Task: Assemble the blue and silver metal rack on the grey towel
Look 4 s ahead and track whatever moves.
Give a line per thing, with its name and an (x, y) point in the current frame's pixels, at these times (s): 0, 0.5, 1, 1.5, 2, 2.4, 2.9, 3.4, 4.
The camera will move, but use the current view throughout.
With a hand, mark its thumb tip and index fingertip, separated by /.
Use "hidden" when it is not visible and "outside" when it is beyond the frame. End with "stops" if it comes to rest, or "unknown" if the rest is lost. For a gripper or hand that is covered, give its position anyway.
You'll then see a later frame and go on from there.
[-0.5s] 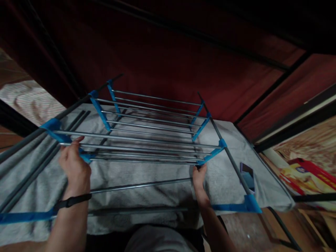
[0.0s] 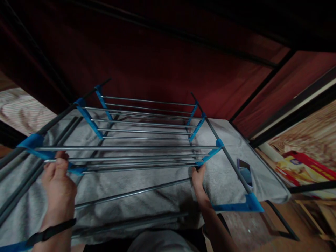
blue and silver metal rack: (141, 143) (144, 149) (142, 148) (141, 152) (136, 155) (136, 153) (133, 149) stops
silver metal rod: (131, 158) (145, 157) (144, 158) (143, 161) (142, 163) (143, 159) (141, 155) stops
left hand: (66, 159)/(67, 152) (65, 156)/(73, 154) (67, 158)/(77, 154) (71, 158)/(77, 154) (71, 160)/(78, 159) (72, 161)/(80, 165) (73, 165)/(79, 166) (66, 163)/(67, 155) (66, 163)/(68, 156)

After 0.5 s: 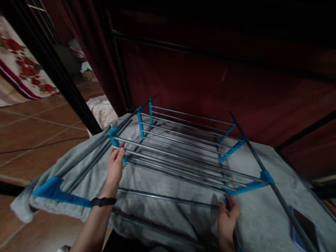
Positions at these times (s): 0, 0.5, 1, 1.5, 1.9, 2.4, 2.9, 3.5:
blue and silver metal rack: (176, 157) (175, 157) (175, 160) (171, 162) (170, 160) (169, 155) stops
left hand: (124, 149)/(127, 147) (124, 150)/(128, 148) (126, 151)/(129, 148) (126, 152)/(129, 153) (125, 153)/(129, 158) (125, 157)/(128, 159) (122, 153)/(123, 148) (122, 154)/(123, 148)
right hand: (221, 204)/(229, 197) (171, 187)/(161, 181) (135, 168)/(131, 157) (136, 168)/(127, 156) (121, 154)/(121, 149) (124, 153)/(129, 153) (124, 153)/(127, 155) (121, 152)/(125, 155)

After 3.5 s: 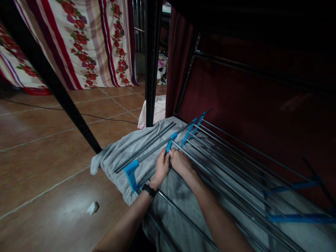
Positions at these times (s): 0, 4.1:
blue and silver metal rack: (213, 178) (230, 180)
silver metal rod: (218, 190) (247, 207)
silver metal rod: (226, 185) (213, 171)
left hand: (169, 154)/(170, 148) outside

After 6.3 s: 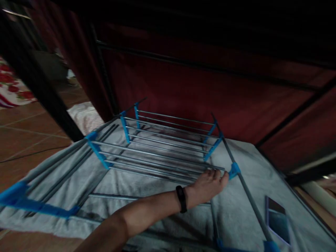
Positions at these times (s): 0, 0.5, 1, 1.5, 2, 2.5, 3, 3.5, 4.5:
blue and silver metal rack: (163, 160) (162, 152) (163, 150) stops
silver metal rod: (158, 155) (146, 152) (149, 152) stops
left hand: (218, 183)/(226, 176) (212, 170)/(219, 167) (220, 171)/(225, 169) (227, 173)/(227, 172) (227, 174)/(226, 173) (227, 172)/(225, 173) (226, 172)/(225, 173) (225, 171)/(225, 174) (226, 172)/(226, 176)

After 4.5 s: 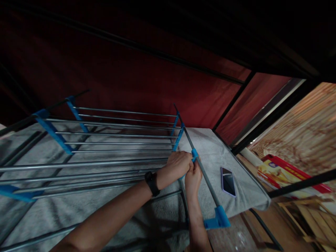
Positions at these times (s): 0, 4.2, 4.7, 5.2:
blue and silver metal rack: (121, 155) (98, 168) stops
left hand: (188, 161)/(188, 164) outside outside outside

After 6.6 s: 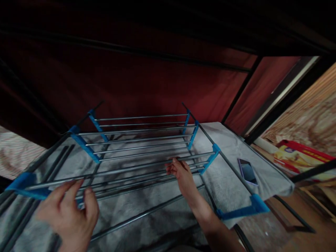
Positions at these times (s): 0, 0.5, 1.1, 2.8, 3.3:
left hand: (103, 187)/(96, 173) (121, 174)/(126, 164) (121, 173)/(127, 163) (120, 174)/(125, 167) (120, 174)/(124, 167)
right hand: (175, 160)/(171, 163) (201, 164)/(201, 163) (208, 154)/(210, 151) unknown

